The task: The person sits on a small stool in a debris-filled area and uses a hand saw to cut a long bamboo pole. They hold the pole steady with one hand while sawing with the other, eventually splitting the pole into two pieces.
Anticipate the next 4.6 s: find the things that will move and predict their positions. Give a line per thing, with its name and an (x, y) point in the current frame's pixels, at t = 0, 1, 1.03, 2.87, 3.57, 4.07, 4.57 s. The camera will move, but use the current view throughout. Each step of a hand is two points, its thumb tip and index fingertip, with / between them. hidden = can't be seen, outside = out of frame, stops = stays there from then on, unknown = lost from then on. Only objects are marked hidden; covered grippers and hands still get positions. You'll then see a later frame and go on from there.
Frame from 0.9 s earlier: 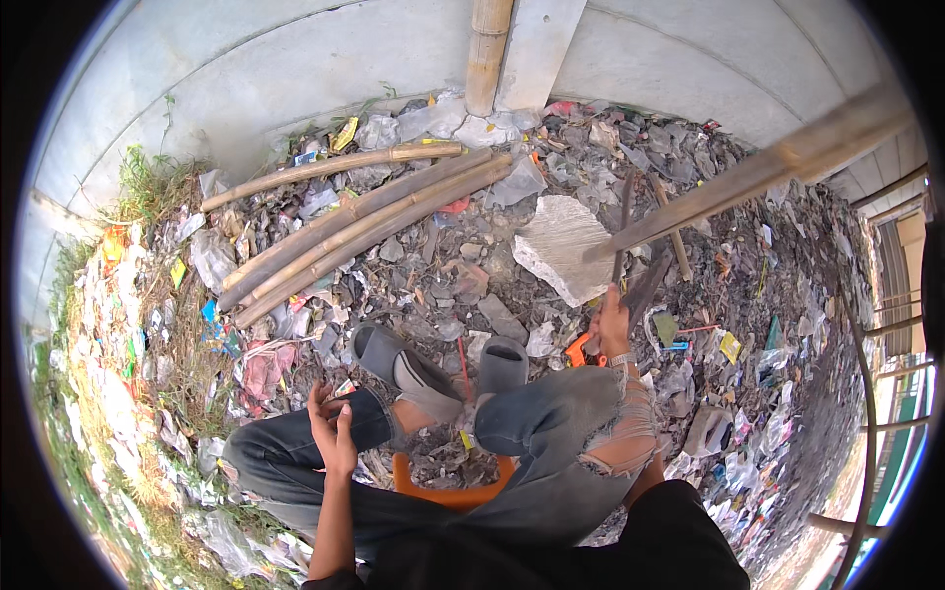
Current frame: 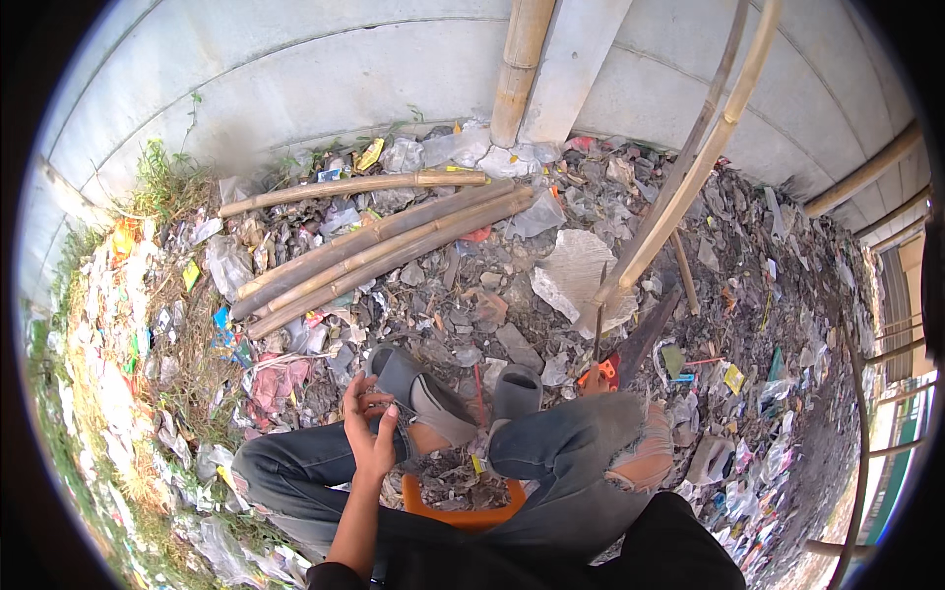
long bamboo pole: (862, 435) (862, 435) (862, 435) (862, 435) (760, 310) (589, 189) (500, 396)
split bamboo half, pale inside: (691, 145) (691, 145) (691, 145) (559, 272) (550, 262) stops
split bamboo strip: (712, 150) (683, 307) (684, 307) (700, 321) stops
machete: (598, 327) (648, 343) stops
left hand: (392, 408)/(359, 373) (435, 409)/(415, 381) (441, 404)/(423, 376) (423, 343)/(422, 322) (423, 401)/(417, 362) (278, 395)/(283, 239) (332, 371)/(348, 380)
right hand: (588, 367)/(579, 390) (612, 377)/(617, 390) (612, 377)/(616, 391) (747, 440)/(766, 461) unknown

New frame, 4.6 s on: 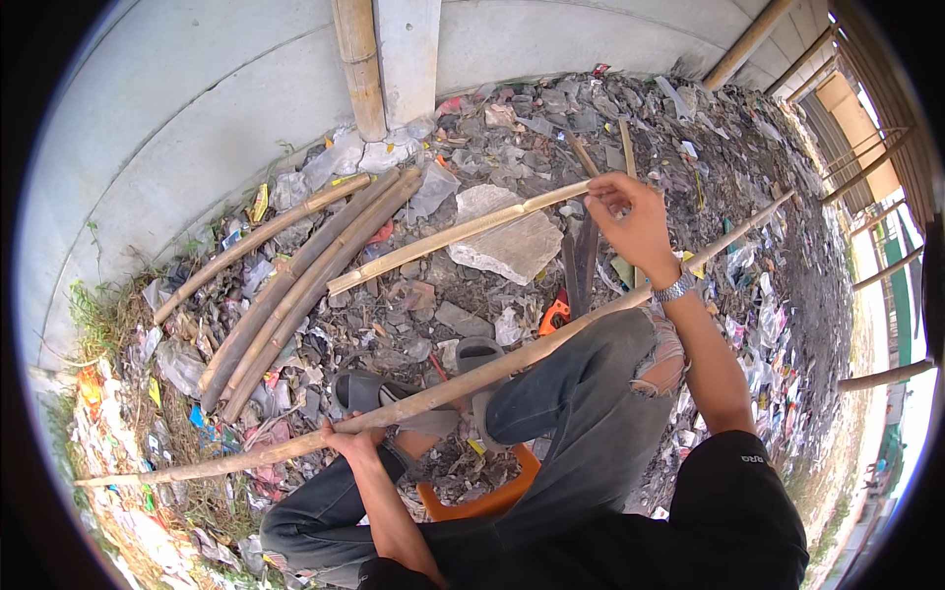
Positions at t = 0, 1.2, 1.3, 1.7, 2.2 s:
long bamboo pole: (480, 376) (557, 283) (541, 269) (454, 300) (424, 312)
left hand: (321, 417)/(339, 419) (244, 384)/(263, 387) (320, 331)/(340, 336) (542, 254)/(548, 256) (318, 406)/(278, 383)
right hand: (596, 211)/(601, 193) (718, 183)/(712, 188) (728, 167)/(723, 173) (580, 287)/(589, 279) (548, 349)/(550, 339)

